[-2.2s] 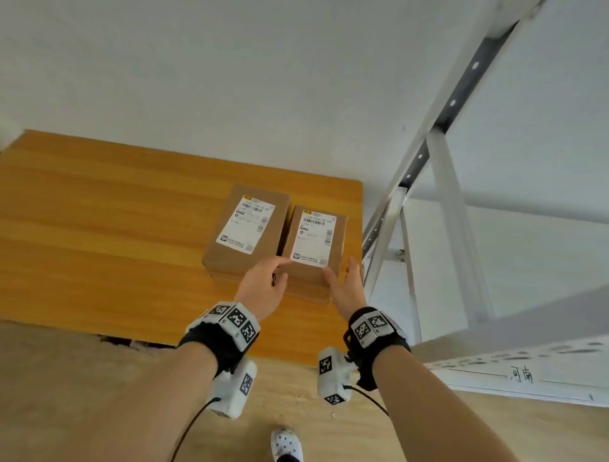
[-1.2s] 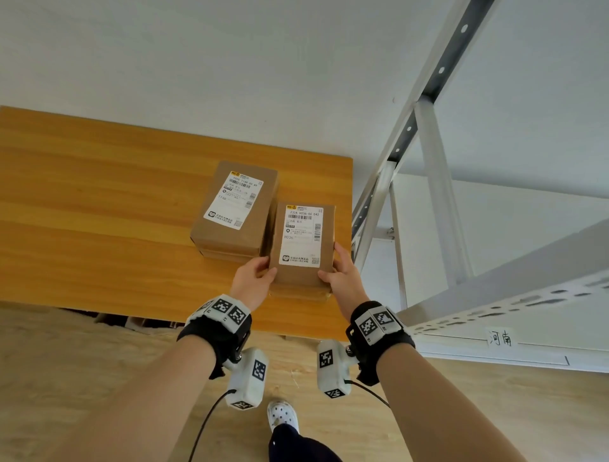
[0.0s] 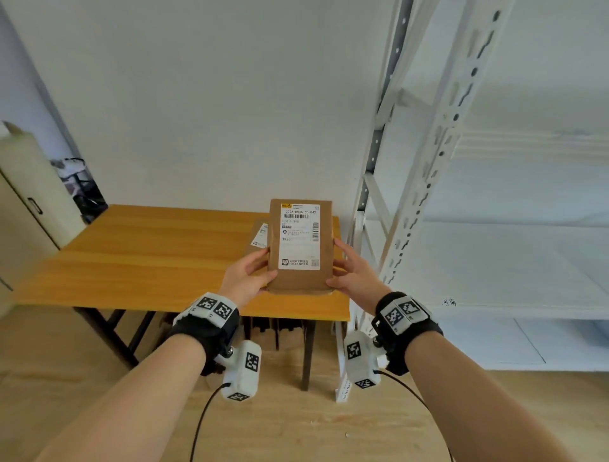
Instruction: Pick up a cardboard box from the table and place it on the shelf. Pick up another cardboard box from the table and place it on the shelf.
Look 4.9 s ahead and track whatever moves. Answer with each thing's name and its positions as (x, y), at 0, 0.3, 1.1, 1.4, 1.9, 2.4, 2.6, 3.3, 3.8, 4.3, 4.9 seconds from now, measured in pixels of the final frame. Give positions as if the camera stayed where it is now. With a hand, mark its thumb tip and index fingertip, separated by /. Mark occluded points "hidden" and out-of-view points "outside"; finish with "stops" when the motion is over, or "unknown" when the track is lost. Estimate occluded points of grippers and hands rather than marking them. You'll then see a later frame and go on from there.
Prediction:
small cardboard box with label: (300, 246) (325, 225) (548, 186) outside (589, 56) (520, 90) (514, 92) (509, 87) stops
left hand: (277, 276)/(268, 248) (300, 265)/(289, 228) (569, 248)/(543, 194) outside outside/(596, 36) (563, 47)/(545, 56) (561, 43)/(535, 54) (585, 68)/(552, 63) (557, 168)/(527, 158) (431, 250)/(411, 246) (283, 272)/(283, 263)
right hand: (327, 285)/(332, 240) (359, 278)/(365, 225) outside outside outside outside/(584, 64) (605, 57)/(581, 62) outside outside/(591, 140) (465, 240)/(443, 238) (328, 264)/(317, 254)

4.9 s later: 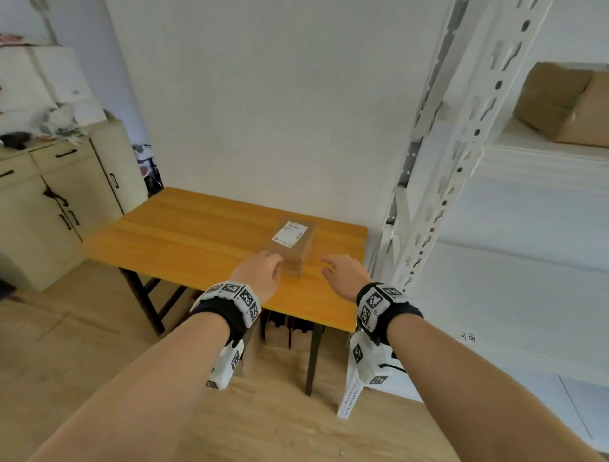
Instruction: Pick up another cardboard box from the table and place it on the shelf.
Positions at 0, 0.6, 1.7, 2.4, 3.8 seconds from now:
larger cardboard box with label: (290, 245) (290, 245) (293, 230) (296, 178) (382, 341)
left hand: (279, 265)/(283, 257) (262, 236)/(264, 234) (274, 237)/(274, 231) (272, 208)/(264, 187) (337, 387)/(333, 331)
right hand: (324, 266)/(319, 255) (298, 242)/(297, 239) (298, 250)/(315, 235) (312, 219)/(324, 182) (405, 405)/(422, 346)

